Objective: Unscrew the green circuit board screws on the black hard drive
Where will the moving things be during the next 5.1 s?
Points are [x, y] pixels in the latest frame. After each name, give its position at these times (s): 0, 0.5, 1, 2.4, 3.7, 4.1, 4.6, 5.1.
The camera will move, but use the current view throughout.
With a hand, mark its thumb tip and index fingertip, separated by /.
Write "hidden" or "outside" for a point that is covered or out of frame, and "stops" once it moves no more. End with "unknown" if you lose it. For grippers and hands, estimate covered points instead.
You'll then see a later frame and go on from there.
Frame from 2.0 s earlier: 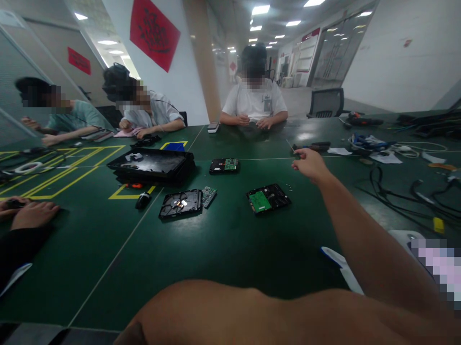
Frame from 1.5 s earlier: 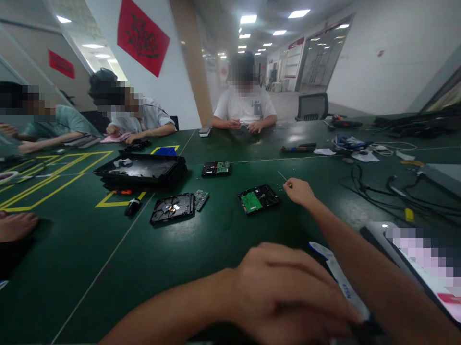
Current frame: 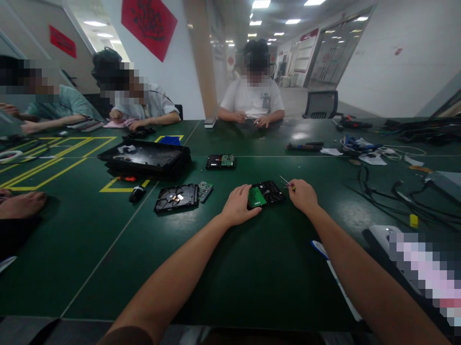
black hard drive with green circuit board: [264, 195] [263, 195] [262, 199] [265, 200] [267, 208] stops
yellow and black screwdriver: [290, 185] [286, 186] [293, 185] [285, 191] [283, 192] [290, 183] [286, 180] [284, 179]
left hand: [260, 209]/[254, 185] [260, 208]/[251, 187] [253, 212]/[250, 183] [256, 285]/[267, 253] [262, 197]/[256, 186] [264, 198]/[260, 187] stops
right hand: [289, 187]/[288, 186] [286, 187]/[286, 187] [290, 186]/[292, 187] [281, 189]/[277, 189] [277, 192]/[275, 191] [280, 183]/[279, 182] [278, 183]/[277, 183] [279, 178]/[278, 180]

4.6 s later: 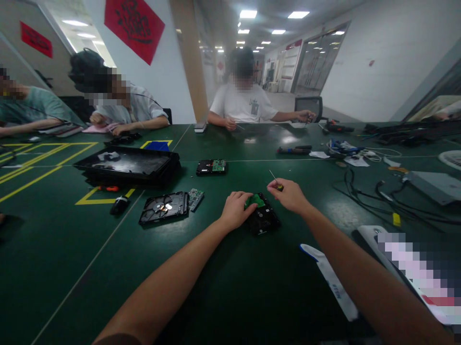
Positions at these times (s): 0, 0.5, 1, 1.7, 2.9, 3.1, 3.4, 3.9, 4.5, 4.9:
yellow and black screwdriver: [277, 184] [275, 183] [282, 181] [268, 190] [267, 192] [269, 191] [268, 191] [272, 185] [279, 170] [271, 177]
right hand: [269, 187]/[268, 188] [270, 182]/[269, 184] [268, 179]/[269, 180] [259, 197]/[259, 197] [258, 199]/[258, 198] [259, 197]/[258, 197] [259, 197]/[259, 198] [268, 191]/[267, 183] [270, 172]/[275, 165] [265, 180]/[269, 173]

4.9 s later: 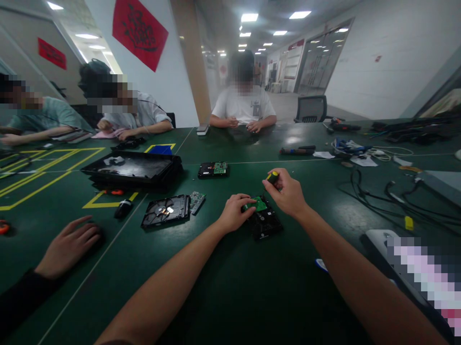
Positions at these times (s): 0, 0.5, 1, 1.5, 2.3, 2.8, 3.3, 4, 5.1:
right hand: [265, 182]/[269, 176] [264, 184]/[267, 177] [263, 184]/[267, 176] [263, 185]/[266, 175] [264, 183]/[260, 174] [267, 183]/[262, 170] [264, 184]/[265, 170] stops

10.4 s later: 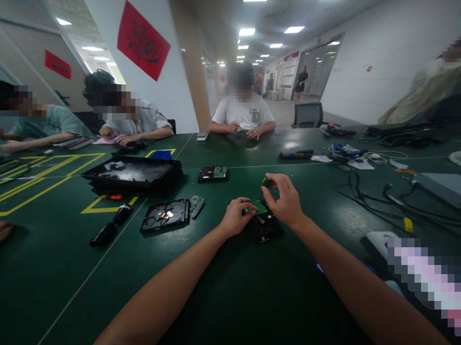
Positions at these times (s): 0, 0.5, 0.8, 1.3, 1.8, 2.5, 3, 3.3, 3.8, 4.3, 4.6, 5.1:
yellow and black screwdriver: [267, 183] [269, 182] [271, 183] [269, 183] [268, 185] [297, 172] [286, 193] [283, 193] [284, 194] [289, 187] [287, 188] [290, 191]
right hand: [266, 188]/[266, 175] [266, 188]/[269, 173] [267, 188]/[268, 174] [268, 188]/[267, 174] [265, 188]/[266, 174] [288, 173]/[294, 160] [281, 194]/[283, 192] [279, 193]/[280, 193] [282, 194]/[283, 194] [285, 188]/[288, 190] [283, 193]/[285, 195] [285, 193]/[286, 195]

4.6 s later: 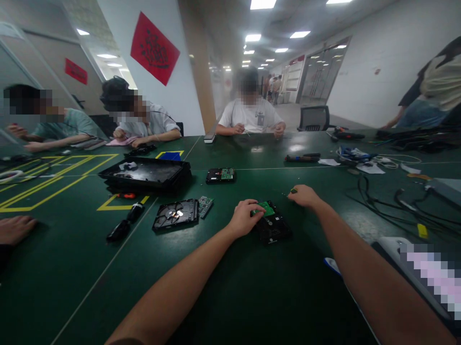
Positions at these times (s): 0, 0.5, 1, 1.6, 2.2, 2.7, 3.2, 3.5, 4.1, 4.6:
yellow and black screwdriver: [294, 191] [297, 194] [298, 195] [283, 198] [294, 193] [299, 191] [287, 178] [280, 183] stops
right hand: [290, 196]/[293, 198] [293, 196]/[294, 198] [292, 201]/[291, 200] [276, 204]/[276, 204] [291, 198]/[291, 198] [293, 195]/[294, 196] [282, 179]/[283, 173] [274, 183]/[276, 180] [272, 186]/[273, 182] [273, 188]/[271, 181]

